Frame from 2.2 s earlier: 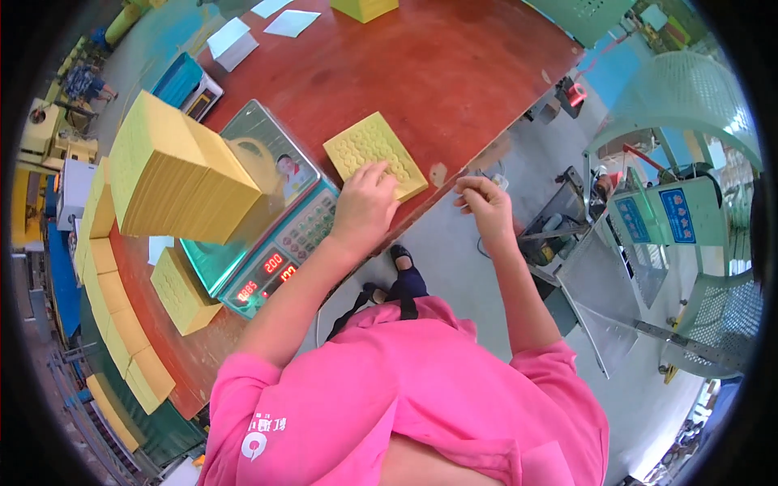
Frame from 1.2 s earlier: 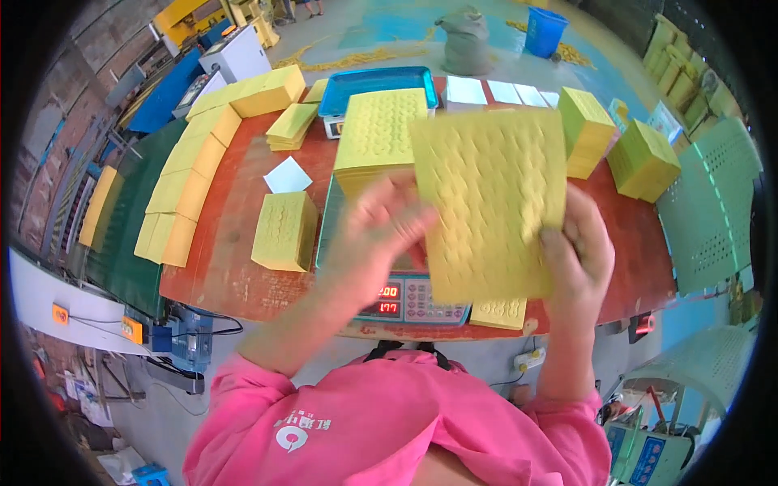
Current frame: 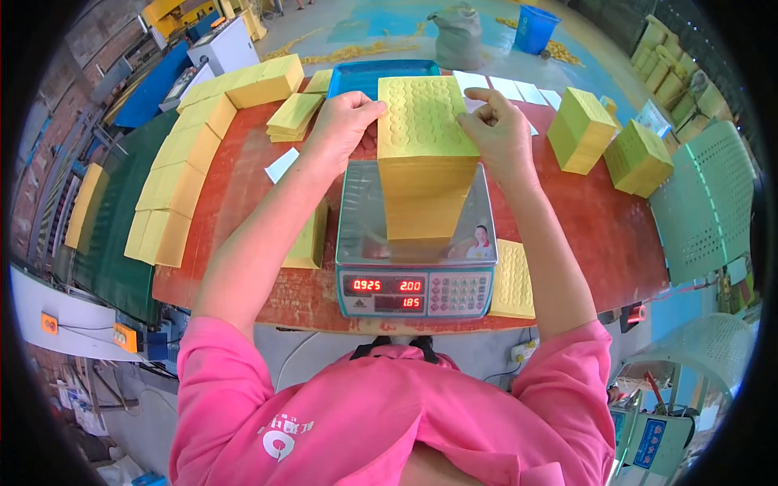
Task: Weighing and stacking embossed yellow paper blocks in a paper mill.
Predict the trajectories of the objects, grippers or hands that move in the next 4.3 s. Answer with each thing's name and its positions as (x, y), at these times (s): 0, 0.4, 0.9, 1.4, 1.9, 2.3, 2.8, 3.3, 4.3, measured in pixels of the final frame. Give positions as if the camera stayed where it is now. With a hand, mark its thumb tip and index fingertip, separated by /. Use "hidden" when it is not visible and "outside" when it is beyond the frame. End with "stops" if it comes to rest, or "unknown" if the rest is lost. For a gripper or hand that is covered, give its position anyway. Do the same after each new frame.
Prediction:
tall stack of embossed yellow paper: (425, 177) (425, 177) (425, 177) (425, 177) (425, 177) (427, 166) (471, 188) (553, 191) (630, 181)
left hand: (386, 103)/(380, 114) (339, 125)/(339, 146) (300, 205)/(305, 223) (340, 201)/(343, 217) (346, 164)/(362, 162) (386, 170)/(395, 164) (429, 120)/(461, 143) (542, 173)/(536, 188) (627, 209)/(644, 181)
right hand: (462, 120)/(468, 98) (514, 154)/(515, 136) (534, 274)/(529, 266) (530, 296)/(526, 287) (497, 247)/(492, 239) (466, 203)/(460, 191) (508, 231)/(501, 222) (558, 236)/(547, 231) (601, 230)/(603, 231)

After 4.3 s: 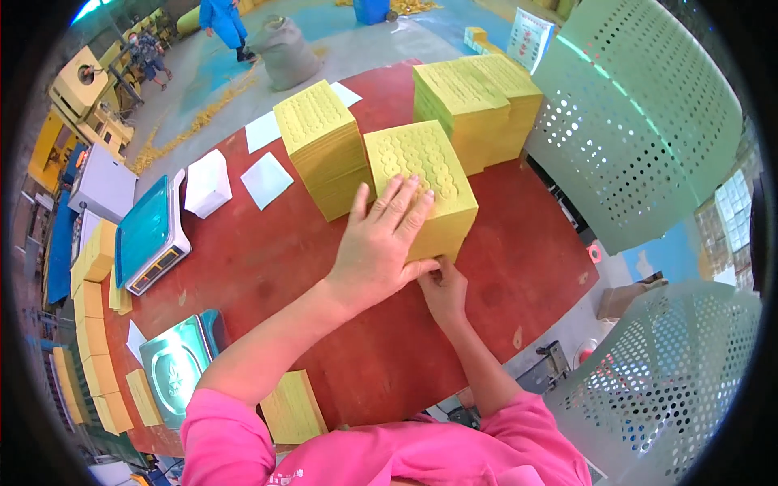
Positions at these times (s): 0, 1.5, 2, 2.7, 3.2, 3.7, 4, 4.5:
tall stack of embossed yellow paper: (423, 188) (383, 170) stops
left hand: (420, 253)/(431, 192) (171, 443)/(147, 425) (119, 423)/(111, 412) (103, 399)/(105, 389) (94, 403)/(91, 393) (113, 426)/(104, 417) (117, 420)/(107, 412) (113, 411)/(108, 409)
right hand: (420, 269)/(426, 267) (177, 437)/(167, 430) (122, 419)/(117, 414) (83, 279)/(83, 271) (96, 303)/(90, 299) (119, 409)/(119, 406) (118, 408)/(119, 401) (120, 397)/(121, 386)

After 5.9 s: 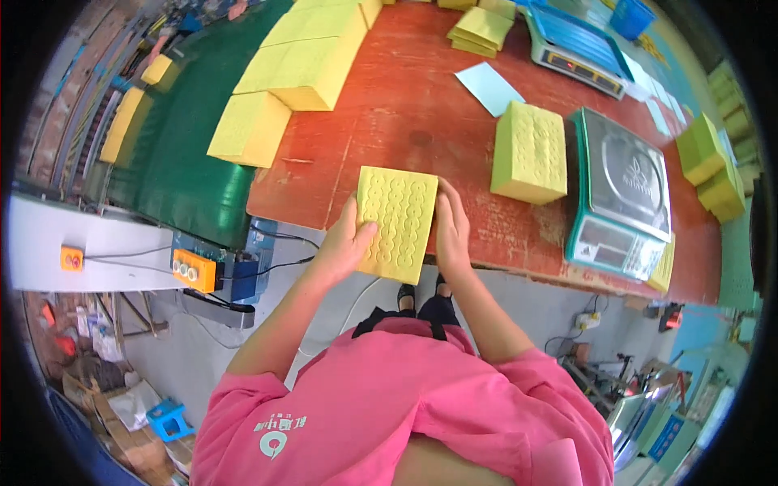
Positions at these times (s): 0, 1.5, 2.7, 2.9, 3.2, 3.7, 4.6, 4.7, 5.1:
embossed yellow paper block: (395, 224) (670, 166) (659, 176) stops
embossed yellow paper block: (310, 75) (310, 75) (322, 69) (320, 75) (316, 76) (333, 70) (371, 197) (377, 213) (377, 248)
left hand: (371, 224)/(364, 193) (625, 168)/(631, 170) (333, 84)/(308, 67) (331, 88)/(311, 71) (337, 76)/(309, 67) (337, 82)/(314, 65) (329, 242)/(350, 239) (332, 244)/(357, 230) (336, 268)/(356, 252)
right hand: (443, 200)/(435, 188) (673, 184)/(680, 167) (302, 59)/(297, 54) (308, 63)/(302, 59) (317, 57)/(311, 49) (369, 56)/(367, 54) (390, 181)/(395, 173) (396, 198)/(407, 191) (407, 240)/(419, 231)

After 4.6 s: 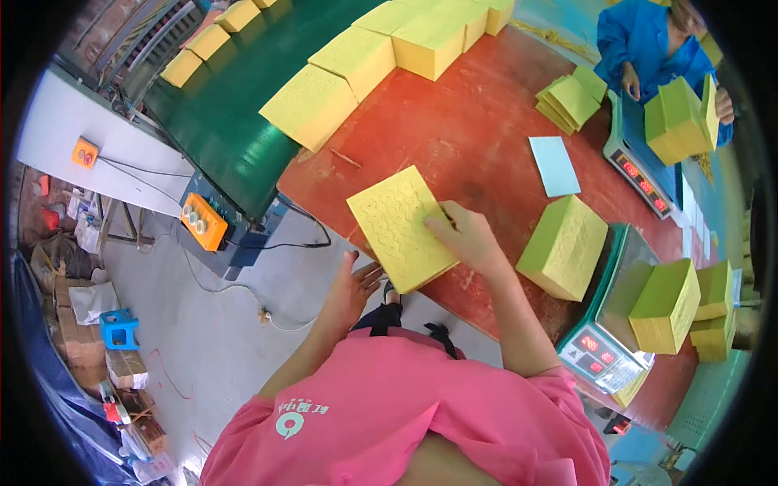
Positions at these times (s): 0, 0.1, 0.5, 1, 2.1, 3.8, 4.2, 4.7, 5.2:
embossed yellow paper block: (404, 228) (405, 245) (395, 280) (432, 298) (704, 293) (693, 276) (678, 281) stops
left hand: (346, 251)/(365, 252) (349, 256)/(376, 249) (346, 284)/(369, 271) (375, 298)/(390, 272) (719, 269)/(698, 251) (671, 234)/(661, 224) (623, 303)/(620, 279) (629, 365)/(630, 338) (697, 345)/(707, 331)
right hand: (429, 222)/(435, 213) (427, 241)/(439, 235) (422, 284)/(435, 276) (495, 328)/(492, 302) (694, 307)/(686, 296) (699, 298)/(684, 276) (669, 371)/(658, 349) (658, 381)/(647, 369) (655, 380)/(645, 371)

